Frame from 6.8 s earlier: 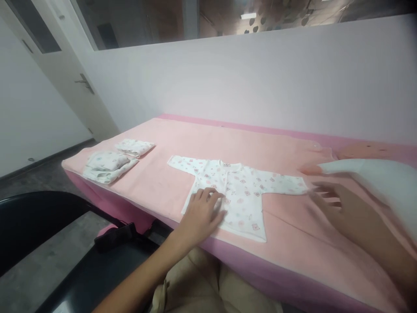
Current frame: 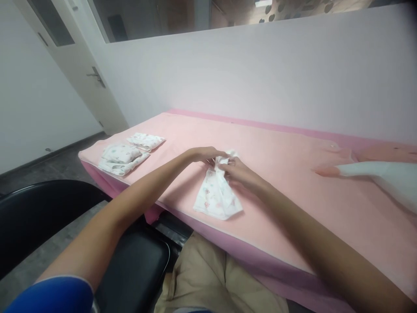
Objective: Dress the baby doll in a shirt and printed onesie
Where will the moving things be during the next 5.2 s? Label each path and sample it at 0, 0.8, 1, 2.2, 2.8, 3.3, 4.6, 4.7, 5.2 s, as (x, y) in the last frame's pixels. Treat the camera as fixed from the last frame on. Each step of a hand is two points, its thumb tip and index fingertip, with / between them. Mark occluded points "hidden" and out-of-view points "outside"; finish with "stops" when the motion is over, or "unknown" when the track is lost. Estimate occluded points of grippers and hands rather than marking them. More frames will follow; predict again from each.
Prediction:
left hand: (230, 157)/(226, 164) (221, 165)/(220, 161) (222, 165)/(219, 162) (209, 193)/(201, 187) (202, 196)/(196, 198) (200, 194)/(192, 206) (210, 191)/(212, 191) (212, 192)/(213, 189) (213, 188)/(214, 189)
right hand: (217, 167)/(219, 162) (215, 209)/(214, 199) (216, 204)/(209, 191) (214, 210)/(209, 206) (227, 217)/(221, 213) (222, 214)/(217, 200) (221, 190)/(218, 195) (225, 187)/(224, 199) (240, 179)/(242, 191)

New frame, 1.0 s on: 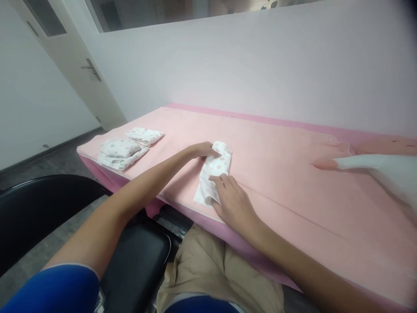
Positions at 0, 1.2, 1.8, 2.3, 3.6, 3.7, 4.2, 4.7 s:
white baby shirt with pink print: (214, 174) (214, 174) (214, 177) (214, 178) (216, 176) (217, 177) (223, 177) (215, 175)
left hand: (221, 159)/(218, 156) (208, 186)/(200, 180) (201, 189)/(195, 191) (199, 187)/(191, 198) (209, 184)/(211, 184) (211, 184)/(211, 182) (212, 181)/(213, 182) (202, 183)/(199, 183)
right hand: (215, 197)/(208, 184) (213, 202)/(208, 198) (225, 208)/(220, 205) (221, 206)/(216, 193) (220, 182)/(217, 188) (223, 180)/(223, 192) (238, 172)/(241, 184) (204, 208)/(199, 206)

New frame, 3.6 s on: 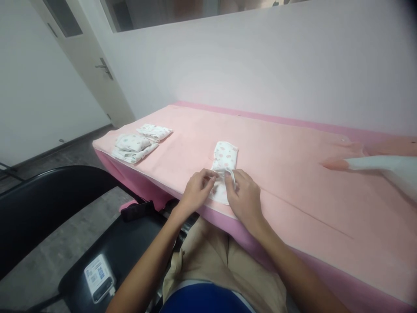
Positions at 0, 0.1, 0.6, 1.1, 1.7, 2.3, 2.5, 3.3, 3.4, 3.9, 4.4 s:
white baby shirt with pink print: (223, 170) (224, 171) (230, 172) (222, 170) (221, 171) (224, 172) (224, 170) (214, 184) (212, 184) (216, 186) (219, 161)
left hand: (217, 177)/(218, 178) (218, 178)/(219, 177) (219, 175)/(220, 176) (210, 176)/(206, 177) (202, 182)/(208, 178) (233, 181)/(228, 161) (231, 179)/(228, 164) (214, 171)/(214, 164) (212, 172)/(214, 169) (219, 177)/(215, 173) (218, 165)/(220, 162)
right hand: (228, 175)/(224, 181) (231, 173)/(230, 185) (246, 166)/(247, 179) (211, 200)/(206, 198) (221, 210)/(215, 196) (226, 156)/(232, 157) (223, 152)/(223, 151) (221, 177)/(215, 176) (219, 192)/(213, 189) (221, 191)/(234, 161) (221, 167)/(219, 164)

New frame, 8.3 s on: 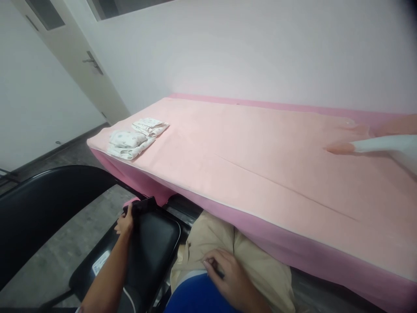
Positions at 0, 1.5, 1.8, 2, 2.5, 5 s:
white baby garment with green print: (127, 139) (127, 139) (127, 139) (127, 139) (127, 139) outside

